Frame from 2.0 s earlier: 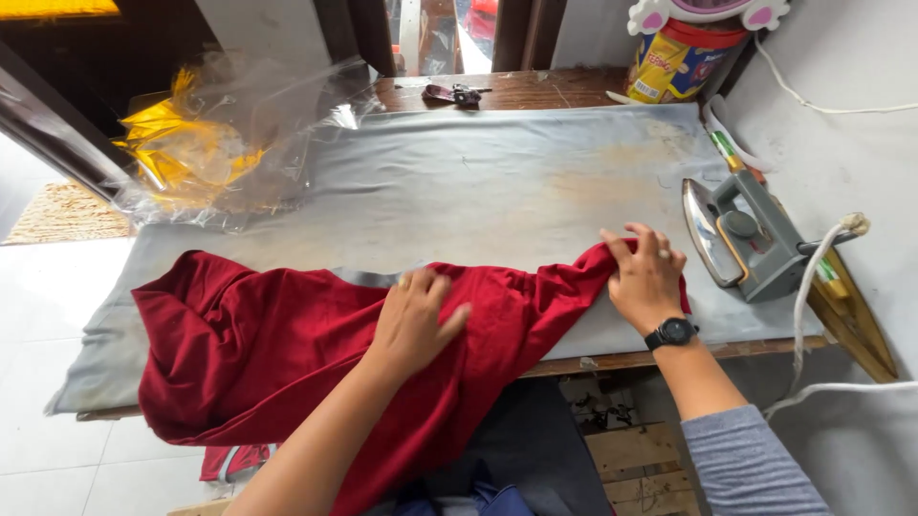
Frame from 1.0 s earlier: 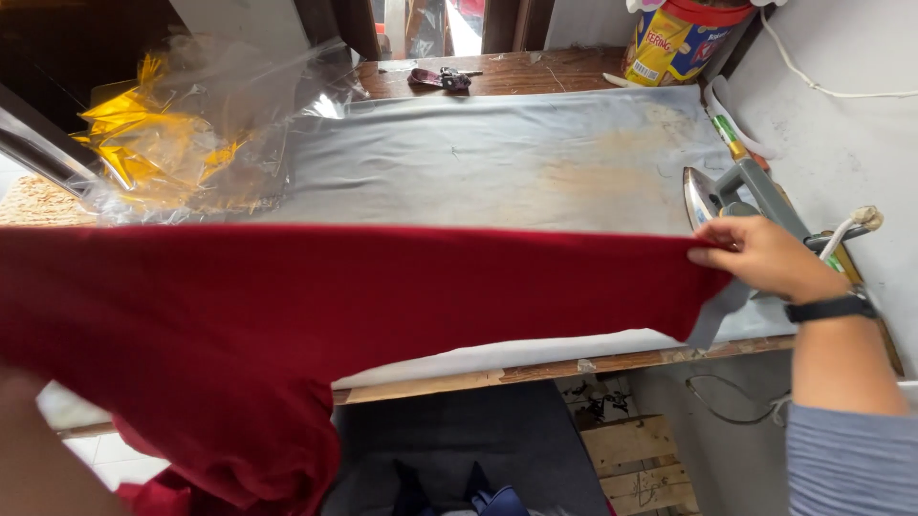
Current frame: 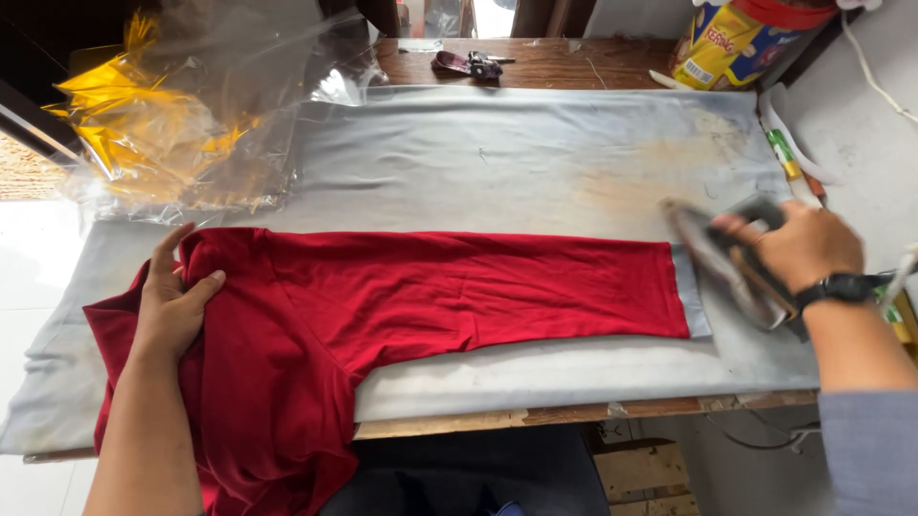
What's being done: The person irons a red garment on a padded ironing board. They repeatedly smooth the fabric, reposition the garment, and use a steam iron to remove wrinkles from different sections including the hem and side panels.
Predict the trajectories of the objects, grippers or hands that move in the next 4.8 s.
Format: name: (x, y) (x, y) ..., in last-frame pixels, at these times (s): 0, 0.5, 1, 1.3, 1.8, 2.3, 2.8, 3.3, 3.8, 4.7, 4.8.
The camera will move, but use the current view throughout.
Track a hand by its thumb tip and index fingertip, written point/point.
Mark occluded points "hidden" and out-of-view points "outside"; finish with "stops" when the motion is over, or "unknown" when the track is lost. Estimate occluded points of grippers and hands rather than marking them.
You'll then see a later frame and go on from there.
grey corded clothes iron: (746, 265) (618, 263) (490, 241) (403, 262) (394, 289) (404, 287) (358, 232) (480, 326) (617, 260) (581, 229) (607, 231)
left hand: (221, 274)/(198, 227) (218, 271)/(210, 240) (214, 274)/(201, 243) (213, 274)/(201, 243) (212, 272)/(200, 241) (210, 272)/(196, 241) stops
right hand: (717, 222)/(769, 234) (578, 265)/(627, 242) (453, 250)/(496, 215) (372, 271)/(405, 232) (372, 304)/(396, 256) (383, 305)/(407, 260) (326, 243)/(354, 205) (463, 343)/(492, 298) (585, 258)/(643, 241) (540, 227)/(587, 199) (568, 226)/(617, 203)

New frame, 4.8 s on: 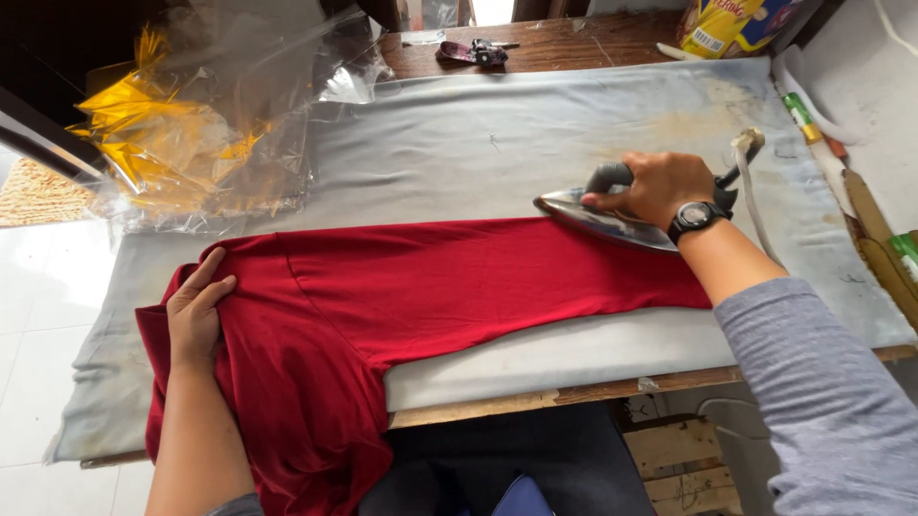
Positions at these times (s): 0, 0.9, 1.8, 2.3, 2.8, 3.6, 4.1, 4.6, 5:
red long-sleeved shirt with grey cuffs: (323, 330) (315, 328) (349, 511) (597, 438) outside (705, 468) outside (725, 363) (647, 326)
grey corded clothes iron: (628, 209) (717, 167) (783, 191) stops
left hand: (234, 282)/(217, 253) (231, 280)/(215, 250) (367, 452)/(347, 415) (377, 452)/(355, 436) outside (479, 483)/(489, 461) outside (206, 360)/(208, 360) (260, 283)/(229, 262)
right hand: (586, 209)/(633, 182) (668, 155)/(724, 138) (355, 451)/(366, 434) outside outside (905, 419)/(876, 433) unknown

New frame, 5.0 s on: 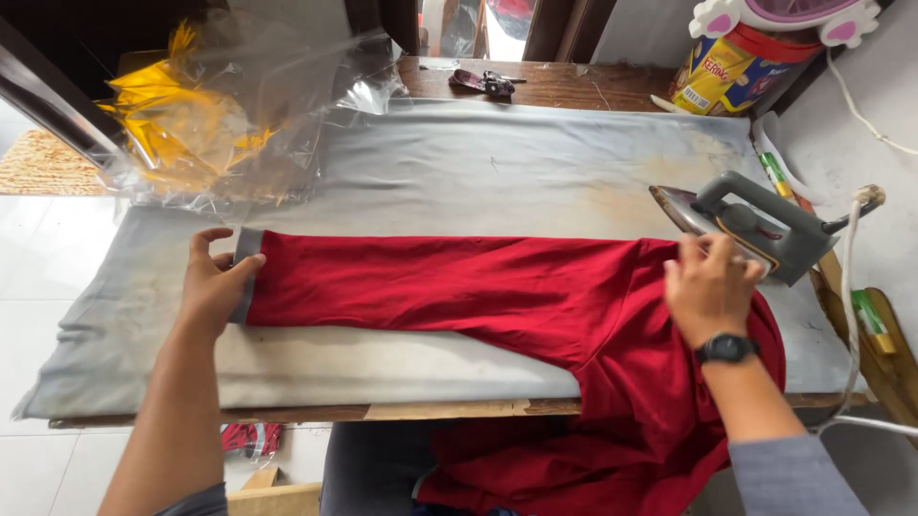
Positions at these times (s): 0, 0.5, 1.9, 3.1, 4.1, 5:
red long-sleeved shirt with grey cuffs: (617, 337) (601, 316) (620, 333) (580, 285) (587, 291) (594, 287)
grey corded clothes iron: (746, 226) (746, 226) (469, 328) (521, 345) (397, 266) (386, 248)
left hand: (259, 259)/(232, 236) (244, 283)/(244, 261) (245, 285)/(225, 246) (237, 279)/(218, 245) stops
right hand: (671, 265)/(684, 250) (575, 397)/(558, 382) (460, 337)/(482, 301) (511, 361)/(545, 321) (391, 275)/(420, 238) (374, 248)/(409, 217)

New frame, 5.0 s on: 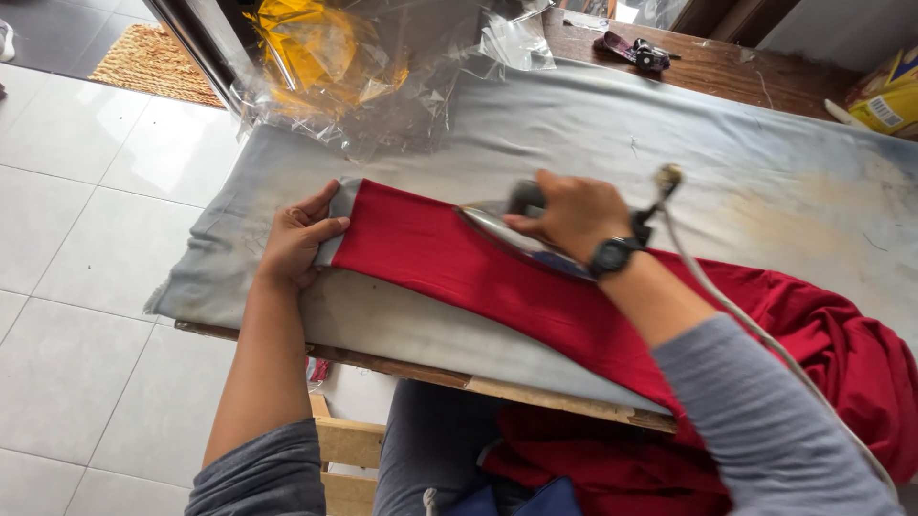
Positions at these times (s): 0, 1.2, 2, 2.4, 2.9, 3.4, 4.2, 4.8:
red long-sleeved shirt with grey cuffs: (732, 315) (697, 324) (675, 299) (687, 332) (693, 330) (687, 286) (711, 330) (732, 333)
grey corded clothes iron: (545, 235) (462, 212) (669, 359) (483, 302) (486, 231) (622, 336) (525, 246) (551, 251)
right hand: (507, 225)/(547, 198) (428, 212)/(464, 179) (635, 358)/(694, 331) (449, 309)/(483, 271) (451, 230)/(490, 198) (590, 340)/(630, 305) (493, 244)/(528, 213) (517, 247)/(554, 220)

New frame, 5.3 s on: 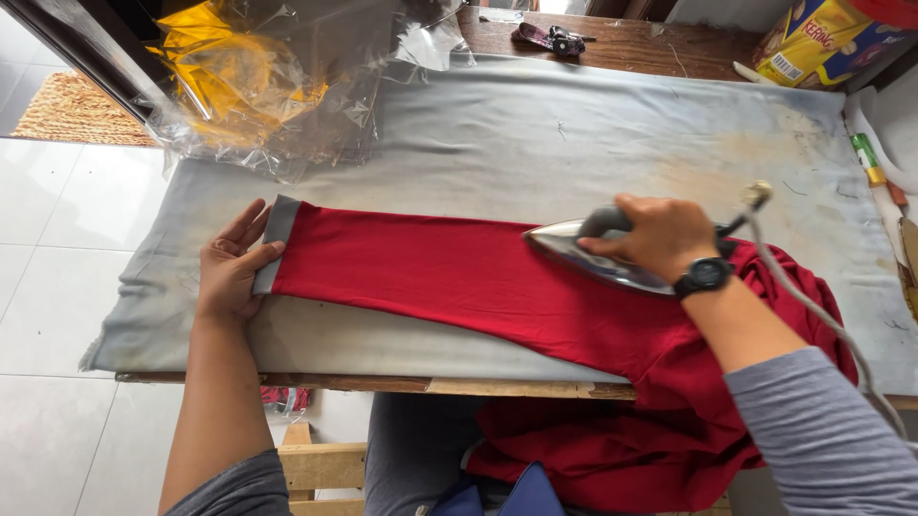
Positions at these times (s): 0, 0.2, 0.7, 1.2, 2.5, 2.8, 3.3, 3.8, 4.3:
red long-sleeved shirt with grey cuffs: (638, 330) (683, 301) (643, 311) (638, 364) (657, 271) (647, 275) (674, 305) (650, 315) (655, 312)
grey corded clothes iron: (617, 249) (513, 248) (387, 230) (584, 297) (576, 323) (546, 330) (498, 244) (403, 238) (679, 215)
right hand: (583, 250)/(628, 217) (481, 253)/(515, 218) (344, 232)/(374, 200) (553, 307)/(591, 264) (538, 329)/(585, 294) (513, 344)/(551, 304) (466, 246)/(501, 213) (363, 239)/(392, 211) (643, 216)/(688, 183)

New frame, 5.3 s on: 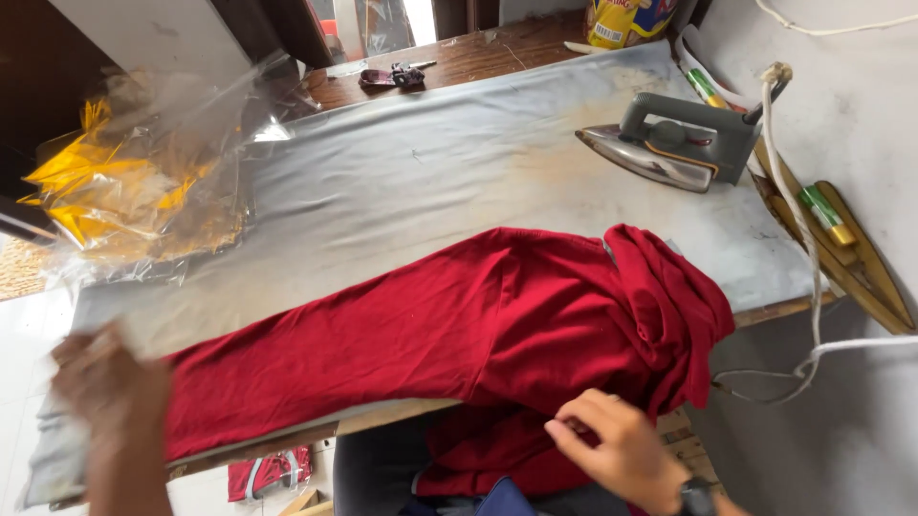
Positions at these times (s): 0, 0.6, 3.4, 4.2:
red long-sleeved shirt with grey cuffs: (509, 330) (508, 328) (307, 232) (418, 330)
left hand: (148, 369)/(120, 346) (486, 249)/(471, 273) outside/(2, 418) outside
right hand: (549, 426)/(557, 426) (515, 402)/(541, 382) (721, 106)/(697, 102) (743, 262)/(718, 260)

